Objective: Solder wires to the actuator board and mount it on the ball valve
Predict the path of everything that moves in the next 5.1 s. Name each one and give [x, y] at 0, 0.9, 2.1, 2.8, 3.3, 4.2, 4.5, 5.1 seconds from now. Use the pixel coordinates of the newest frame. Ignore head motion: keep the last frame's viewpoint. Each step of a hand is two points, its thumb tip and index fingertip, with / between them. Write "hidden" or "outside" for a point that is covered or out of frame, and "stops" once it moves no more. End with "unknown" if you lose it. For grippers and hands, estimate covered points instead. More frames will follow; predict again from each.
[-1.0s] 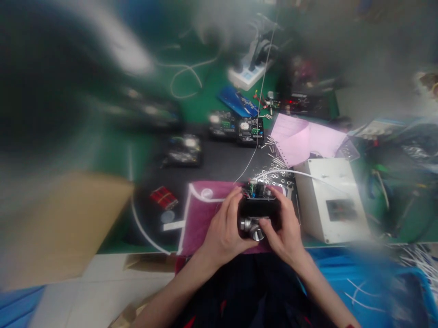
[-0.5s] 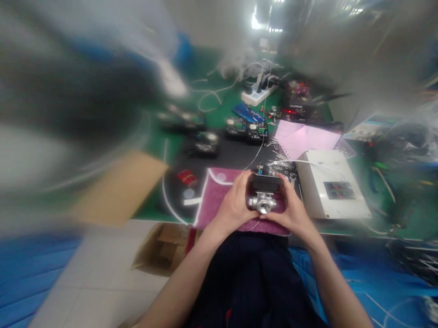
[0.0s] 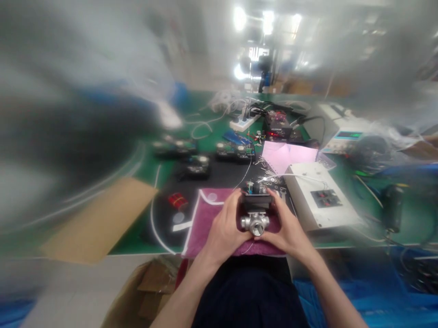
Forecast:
right hand: [257, 235]/[270, 192] [277, 200]/[264, 185] [273, 172]/[274, 174] [273, 170]/[270, 172] [273, 178]/[273, 181] [267, 176]/[269, 176] stops

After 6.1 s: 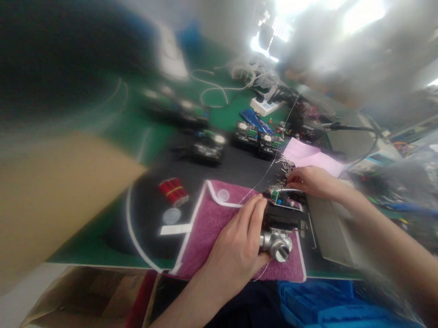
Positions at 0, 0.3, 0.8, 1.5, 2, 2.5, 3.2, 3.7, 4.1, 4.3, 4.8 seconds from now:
black actuator with steel ball valve: [281, 226] [281, 225] [281, 226] [280, 226] [281, 225] [280, 226] [281, 226] [281, 223] [282, 218] [285, 216] [277, 215]
left hand: [269, 248]/[265, 200] [267, 247]/[267, 200] [267, 248]/[267, 200] [265, 246]/[266, 200] [267, 247]/[266, 200] [264, 245]/[266, 200] [267, 247]/[267, 199] [272, 245]/[270, 201] [275, 244]/[274, 199] [283, 244]/[276, 190] [281, 245]/[270, 189]
right hand: [289, 184]/[290, 185] [287, 186]/[290, 184] [288, 182]/[289, 183] [288, 182]/[289, 184] [286, 182]/[289, 183] [288, 181]/[288, 183] [297, 176]/[293, 176] [297, 247]/[290, 244] [295, 243]/[284, 239] [300, 222]/[294, 221] [286, 226]/[285, 232]

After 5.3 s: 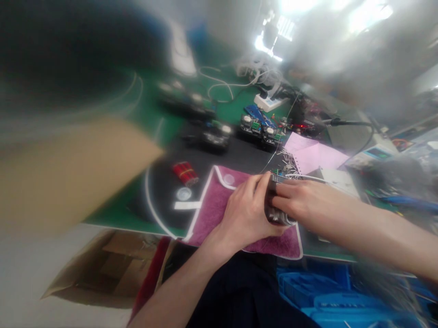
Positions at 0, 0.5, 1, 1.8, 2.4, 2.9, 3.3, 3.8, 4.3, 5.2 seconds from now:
small metal screw: hidden hidden hidden hidden hidden hidden hidden [303, 166] [297, 198] [290, 203]
left hand: [280, 225]/[272, 174] [281, 224]/[271, 173] [274, 220]/[267, 174] [273, 222]/[268, 175] [273, 220]/[269, 175] [275, 221]/[269, 175] [273, 221]/[269, 176] stops
right hand: [286, 212]/[282, 213] [291, 207]/[282, 208] [298, 165]/[296, 167] [292, 169]/[289, 171] [288, 174]/[287, 174] [285, 173]/[284, 174] [286, 173]/[282, 172] [307, 172]/[305, 168] [301, 202]/[299, 199] [303, 211]/[293, 206]

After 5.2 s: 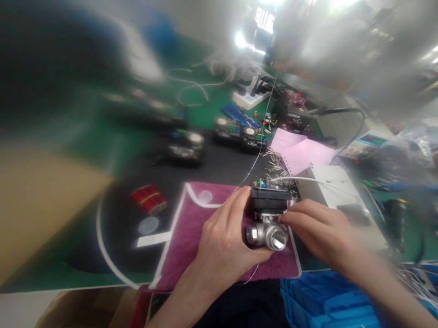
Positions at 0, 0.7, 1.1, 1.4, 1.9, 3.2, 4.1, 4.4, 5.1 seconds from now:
right hand: [295, 225]/[283, 221] [291, 229]/[282, 222] [292, 227]/[284, 221] [289, 227]/[283, 221] [287, 225]/[283, 222] [285, 225]/[282, 221] [294, 222]/[290, 218] [289, 226]/[285, 220] [290, 224]/[285, 220]

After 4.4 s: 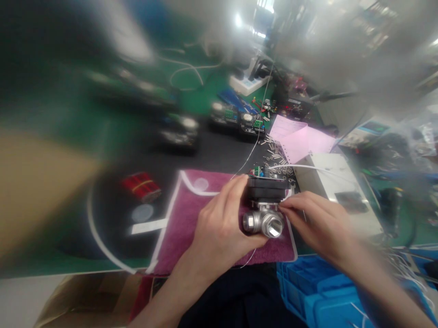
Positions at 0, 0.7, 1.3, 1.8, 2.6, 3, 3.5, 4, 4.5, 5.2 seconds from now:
small metal screw: [279, 206] [280, 205] [280, 203] [281, 207] [299, 234] [303, 232] [311, 249] [307, 245] [289, 202] [291, 197]
left hand: [257, 224]/[249, 178] [257, 224]/[250, 178] [258, 224]/[249, 178] [258, 225]/[249, 180] [277, 244]/[257, 198] [283, 221]/[288, 208] [286, 223]/[294, 212] [277, 209]/[272, 197] [274, 202]/[254, 170] [279, 202]/[268, 173]
right hand: [286, 213]/[282, 207] [287, 211]/[282, 207] [288, 210]/[282, 207] [286, 213]/[284, 210] [309, 241]/[306, 238] [310, 238]/[310, 237] [315, 252]/[315, 251] [314, 248]/[313, 246] [297, 206]/[293, 205] [297, 199]/[295, 197]

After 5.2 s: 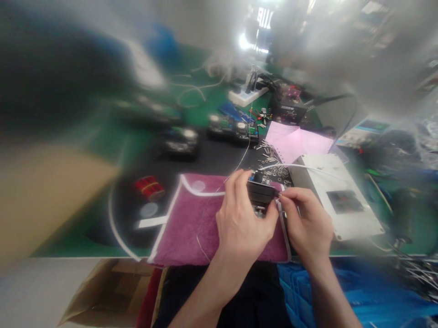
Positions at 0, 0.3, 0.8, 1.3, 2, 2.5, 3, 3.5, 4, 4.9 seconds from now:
black actuator with steel ball valve: [261, 198] [252, 199] [237, 199] [229, 197] [231, 198] [254, 200] stops
small metal screw: [279, 196] [274, 199] [254, 198] hidden hidden [269, 227] [266, 241] [239, 218] [228, 211] hidden
thin hex key: [281, 212] [281, 212] [281, 212] [281, 212] [281, 212] [281, 212] [281, 212] [270, 213] [276, 213] hidden
left hand: [268, 201]/[254, 173] [261, 199]/[243, 175] [241, 193]/[225, 176] [226, 189]/[217, 179] [216, 190]/[214, 178] [246, 197]/[245, 178] [259, 242]/[268, 247] [240, 221]/[236, 220] [224, 204]/[225, 216] [247, 188]/[252, 188]
right hand: [284, 197]/[282, 196] [279, 204]/[279, 199] [261, 205]/[257, 203] [243, 209]/[238, 203] [252, 212]/[248, 209] [274, 231]/[274, 229] [268, 245]/[266, 246] [277, 219]/[270, 214] [282, 221]/[277, 214] [265, 207]/[255, 195]

